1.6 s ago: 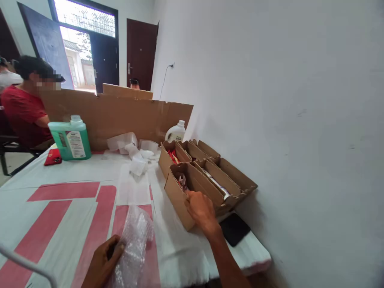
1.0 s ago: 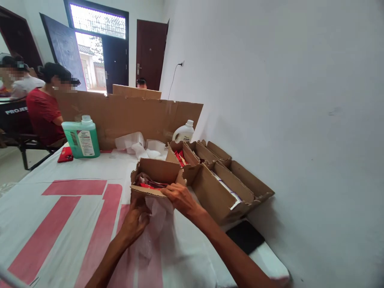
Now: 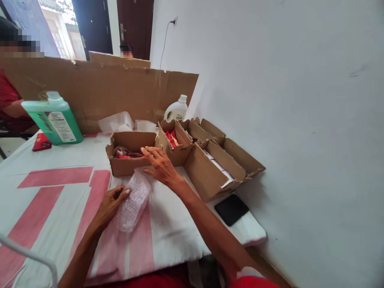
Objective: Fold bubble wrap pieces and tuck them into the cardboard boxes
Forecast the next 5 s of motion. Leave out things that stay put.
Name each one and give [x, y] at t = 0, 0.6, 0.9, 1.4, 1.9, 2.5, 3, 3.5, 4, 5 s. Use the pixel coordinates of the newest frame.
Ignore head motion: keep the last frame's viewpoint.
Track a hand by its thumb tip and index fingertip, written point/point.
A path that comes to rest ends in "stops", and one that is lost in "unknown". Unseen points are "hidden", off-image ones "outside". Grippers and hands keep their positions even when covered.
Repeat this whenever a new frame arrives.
long bubble wrap sheet: [133, 202] [125, 245] [136, 233] [141, 219] [149, 211] [144, 214] [138, 249] [134, 228] stops
left hand: [130, 191]/[130, 196] [126, 216]/[124, 235] [100, 203]/[103, 204] [135, 208]/[138, 200] [122, 219]/[123, 199] [126, 240]/[120, 211] [79, 285]/[97, 262] [94, 238]/[94, 236] [96, 234]/[93, 226] [132, 255]/[138, 235]
right hand: [143, 168]/[140, 151] [150, 214]/[145, 215] [156, 198]/[160, 202] [141, 190]/[150, 193] [100, 219]/[111, 192] [172, 255]/[175, 214] [189, 263]/[179, 243] [181, 225]/[184, 236] [176, 216]/[183, 229] [134, 265]/[145, 225]

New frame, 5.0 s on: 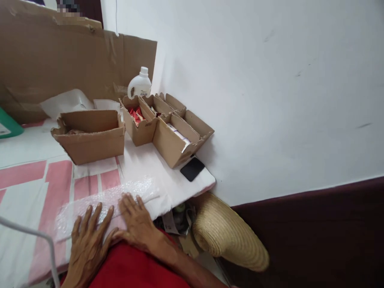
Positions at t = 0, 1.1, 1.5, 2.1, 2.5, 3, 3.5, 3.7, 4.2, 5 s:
long bubble wrap sheet: [108, 208] [115, 203] [113, 203] [128, 193] [132, 191] [126, 195] [118, 203] [120, 199] [125, 195] [121, 192]
left hand: [110, 229]/[111, 210] [67, 229]/[57, 239] [69, 231]/[57, 240] [110, 202]/[106, 202] [128, 196]/[125, 194] [104, 199]/[93, 194] [106, 217]/[96, 214] [99, 223]/[91, 214] [130, 216]/[132, 197] [112, 202]/[120, 191]
right hand: [113, 235]/[118, 201] [108, 226]/[103, 218] [111, 224]/[103, 221] [111, 227]/[108, 225] [120, 229]/[115, 233] [121, 216]/[120, 204] [118, 225]/[116, 219] [131, 208]/[127, 209] [133, 195]/[135, 193] [120, 211]/[120, 190]

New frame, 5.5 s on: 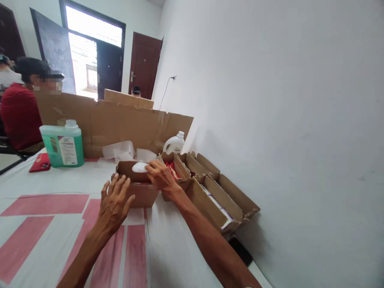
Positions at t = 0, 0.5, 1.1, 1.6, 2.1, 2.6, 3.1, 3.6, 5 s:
cardboard box with brown and red packets: [137, 184] [137, 184] [137, 184] [144, 183] [104, 172] [53, 176] [56, 173] [61, 171] [70, 171]
long bubble wrap sheet: [140, 167] [131, 181] [140, 177] [145, 179] [109, 166] [57, 166] [63, 165] [68, 164] [74, 159]
cardboard box with red packets: [175, 170] [175, 170] [175, 170] [175, 170] [175, 170] [175, 170] [175, 170] [175, 170] [147, 183]
square bubble wrap sheet: hidden hidden hidden hidden hidden [95, 154] [95, 154] [112, 163] [170, 250]
left hand: [131, 196]/[131, 179] [127, 200]/[131, 190] [106, 185]/[99, 177] [124, 190]/[120, 181] [87, 199]/[77, 189] [66, 194]/[36, 190] [67, 192]/[14, 197] [78, 186]/[30, 189] [159, 193]/[157, 195]
right hand: [149, 171]/[146, 173] [131, 186]/[135, 186] [168, 177]/[164, 180] [159, 197]/[162, 188] [128, 170]/[126, 165] [83, 151]/[72, 155] [91, 167]/[97, 155] [121, 173]/[117, 176] [181, 231]/[178, 236]

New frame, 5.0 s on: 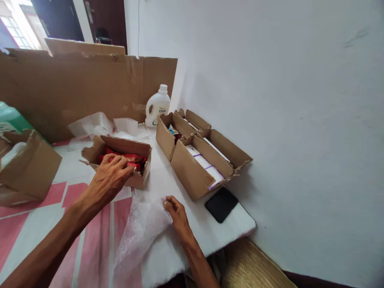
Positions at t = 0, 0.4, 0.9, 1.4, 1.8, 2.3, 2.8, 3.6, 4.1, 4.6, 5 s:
cardboard box with red packets: [119, 162] [121, 171] [117, 167] stops
square bubble wrap sheet: [141, 236] [134, 245] [142, 265] [147, 264] outside [115, 285] [124, 281] outside [123, 266] [124, 264] [121, 267]
left hand: [131, 172]/[131, 173] [141, 180]/[143, 180] [141, 167]/[142, 167] [133, 235]/[128, 213] [108, 249]/[98, 230] [123, 248]/[119, 222] outside/[106, 254] outside/[101, 270] [101, 276]/[101, 261] [103, 247]/[101, 242] [100, 247]/[94, 237]
right hand: [165, 201]/[164, 205] [165, 207]/[166, 209] [170, 218]/[170, 211] [171, 213]/[171, 208] [166, 215]/[163, 207] [113, 266]/[123, 224] outside/[149, 248] [163, 257]/[154, 254] [162, 255]/[156, 256] [156, 237]/[157, 250] [157, 238]/[155, 250]

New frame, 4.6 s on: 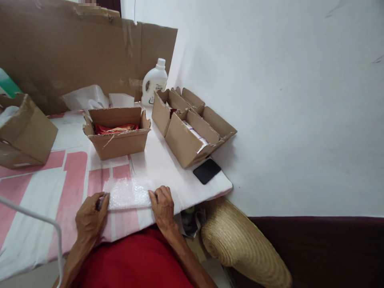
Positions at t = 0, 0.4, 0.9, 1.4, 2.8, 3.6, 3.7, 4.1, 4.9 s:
square bubble wrap sheet: [128, 194] [126, 194] [127, 192] [128, 196] [136, 206] [137, 204] [137, 202] [137, 190] [141, 186]
left hand: [107, 196]/[104, 195] [105, 196]/[99, 189] [118, 210]/[122, 200] [114, 217]/[125, 207] [124, 226]/[132, 207] [118, 220]/[132, 209] [122, 216]/[132, 208] [131, 200]/[126, 205] [131, 189]/[134, 181]
right hand: [152, 191]/[153, 200] [153, 192]/[151, 199] [134, 206]/[134, 198] [150, 194]/[142, 190] [147, 174]/[151, 178] [158, 221]/[147, 209] [152, 218]/[147, 210] [151, 199]/[150, 205] [148, 191]/[146, 188]

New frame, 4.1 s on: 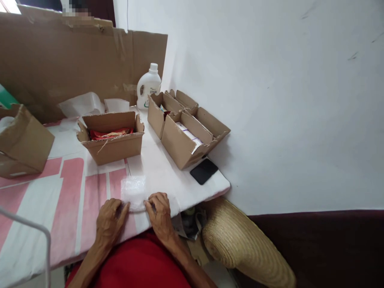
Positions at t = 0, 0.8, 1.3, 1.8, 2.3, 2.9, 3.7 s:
square bubble wrap sheet: [134, 194] [137, 190] [137, 182] [134, 186] [104, 129] [110, 136] [119, 133]
left hand: [127, 205]/[123, 210] [127, 194]/[130, 185] [139, 193]/[139, 176] [130, 188]/[136, 177] [96, 158]/[107, 150] [91, 148]/[73, 132] [102, 158]/[98, 153]
right hand: [147, 202]/[147, 208] [145, 195]/[143, 192] [142, 182]/[140, 169] [140, 189]/[135, 184] [117, 131]/[111, 130] [118, 137]/[118, 134] [149, 139]/[143, 134]

